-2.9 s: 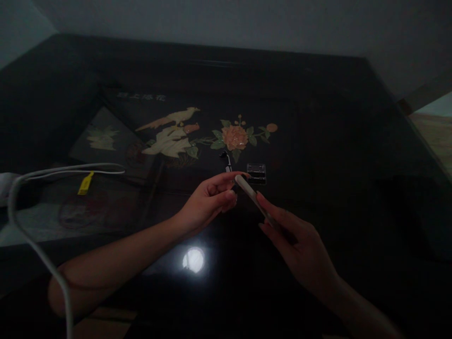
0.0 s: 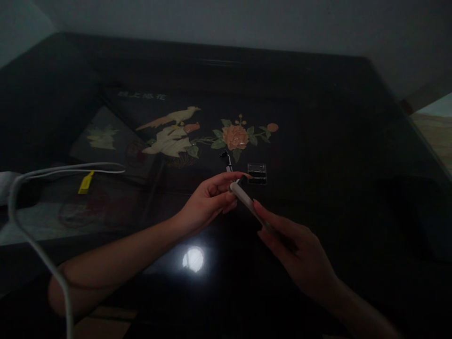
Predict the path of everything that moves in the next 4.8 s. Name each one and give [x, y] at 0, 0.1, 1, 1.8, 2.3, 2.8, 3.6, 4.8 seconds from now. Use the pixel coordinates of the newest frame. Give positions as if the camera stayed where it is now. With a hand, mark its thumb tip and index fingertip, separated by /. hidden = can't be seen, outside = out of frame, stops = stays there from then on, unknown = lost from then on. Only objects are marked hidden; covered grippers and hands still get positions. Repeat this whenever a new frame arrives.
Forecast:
white cleaning brush: [256, 211] [256, 210] [256, 211] [259, 207] [261, 205] [257, 210] [264, 202] [294, 192]
right hand: [260, 231]/[248, 203] [260, 231]/[247, 202] [260, 231]/[247, 202] [261, 227]/[251, 197] [264, 223]/[254, 194] [261, 229]/[249, 201] [265, 219]/[256, 190] [294, 191]/[291, 181]

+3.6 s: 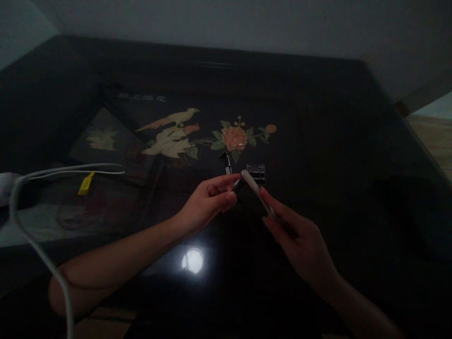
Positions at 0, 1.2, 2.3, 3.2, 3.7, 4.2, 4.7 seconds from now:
white cleaning brush: [263, 202] [297, 193] [326, 208] stops
dark green razor cartridge: [237, 185] [238, 183] [276, 163] [270, 144] [258, 158] [255, 163] [256, 162]
left hand: [240, 194]/[246, 178] [247, 200]/[239, 174] [276, 184]/[268, 150] [267, 139]/[267, 146] [248, 155]/[251, 158] [246, 161]/[251, 161] [249, 161]/[252, 162]
right hand: [265, 218]/[255, 190] [292, 191]/[289, 181] [293, 171]/[282, 184] [273, 143]/[278, 155] [259, 155]/[261, 162] [258, 163]/[257, 166] [258, 164]/[259, 160]

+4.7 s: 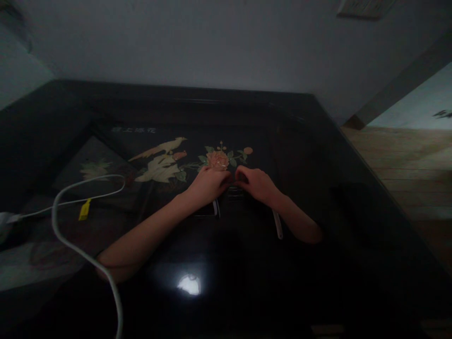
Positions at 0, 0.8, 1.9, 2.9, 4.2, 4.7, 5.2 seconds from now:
dark green razor cartridge: [234, 183] [237, 188] [238, 190] [240, 189] [241, 182] [241, 188] [240, 191]
left hand: [227, 183]/[231, 183] [231, 192]/[233, 189] [232, 192]/[232, 188] [233, 190]/[231, 189] [239, 182]/[233, 182] [241, 192]/[236, 189] [239, 196]/[237, 194]
right hand: [235, 183]/[236, 180] [239, 203]/[238, 185] [237, 199]/[238, 185] [237, 199]/[238, 185] [247, 207]/[230, 185] [240, 200]/[229, 189] [236, 205]/[228, 197]

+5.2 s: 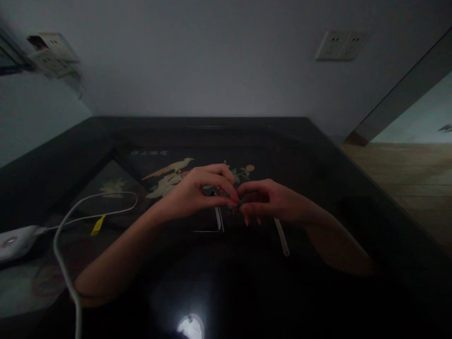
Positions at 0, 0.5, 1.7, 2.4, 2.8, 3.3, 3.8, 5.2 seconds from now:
silver and gray razor handle: [218, 214] [217, 212] [215, 177] [221, 179] [221, 179] [223, 180] [224, 181] [226, 185]
dark green razor cartridge: [239, 201] [239, 190] [267, 160] [266, 165] [266, 166] [266, 169] stops
left hand: [239, 204]/[237, 204] [218, 205]/[207, 212] [225, 179]/[228, 165] [225, 182]/[235, 171] [226, 182]/[237, 173] [228, 181]/[241, 173] [228, 182]/[243, 173] [232, 189]/[246, 170]
right hand: [236, 213]/[229, 208] [236, 196]/[235, 191] [265, 171]/[254, 153] [263, 183]/[251, 156] [259, 183]/[250, 153] [257, 187]/[252, 154] [256, 188]/[251, 154] [259, 186]/[259, 165]

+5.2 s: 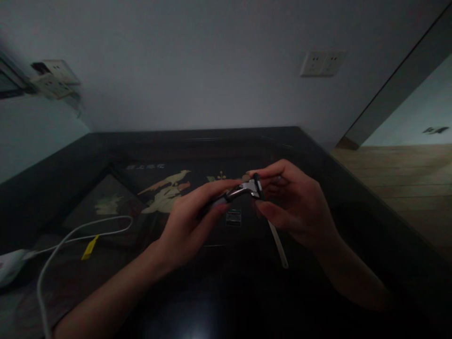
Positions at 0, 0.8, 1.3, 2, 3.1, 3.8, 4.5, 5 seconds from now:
white cleaning brush: [274, 232] [274, 232] [274, 232] [274, 232] [274, 232] [274, 232] [266, 233] [258, 231]
silver and gray razor handle: [220, 201] [233, 204] [232, 204] [232, 231] [232, 230] [218, 208] [227, 216] [232, 220]
dark green razor cartridge: [258, 186] [262, 188] [259, 185] [255, 183] [255, 183] [235, 167] [244, 176] [249, 182]
left hand: [225, 204]/[238, 184] [238, 206]/[248, 195] [240, 205]/[248, 194] [243, 214]/[252, 209] [243, 217]/[252, 212] [227, 194]/[235, 188] [238, 204]/[244, 196] [243, 212]/[247, 201]
right hand: [248, 204]/[250, 180] [254, 196]/[248, 188] [255, 192]/[245, 184] [251, 189]/[247, 184] [251, 188]/[249, 185] [272, 213]/[274, 212] [260, 215]/[256, 214] [250, 208]/[247, 207]

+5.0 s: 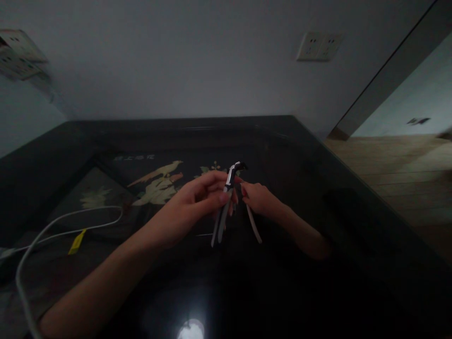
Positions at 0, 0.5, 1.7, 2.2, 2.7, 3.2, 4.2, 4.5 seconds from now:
white cleaning brush: [251, 216] [247, 212] [248, 208] [247, 206] [246, 205] [246, 206] [241, 205] [241, 205]
silver and gray razor handle: [225, 205] [229, 205] [259, 178] [266, 200] [265, 204] [262, 204] stops
dark green razor cartridge: [243, 166] [248, 165] [265, 148] [259, 181] [257, 186] [258, 185] [253, 188] [253, 188]
clear plastic cartridge case: [229, 205] [229, 205] [229, 205] [229, 205] [229, 205] [228, 218] [226, 246] [226, 247]
left hand: [236, 196]/[240, 186] [238, 196]/[245, 184] [245, 207]/[239, 201] [246, 236]/[254, 219] [249, 233]/[253, 217] [243, 222]/[248, 204] [224, 261]/[225, 235] [223, 264]/[221, 239]
right hand: [244, 197]/[242, 195] [243, 195]/[242, 195] [256, 160]/[259, 163] [262, 187]/[265, 192] [260, 190]/[265, 198] [259, 190]/[265, 198] [236, 236]/[231, 237] [235, 239]/[228, 236]

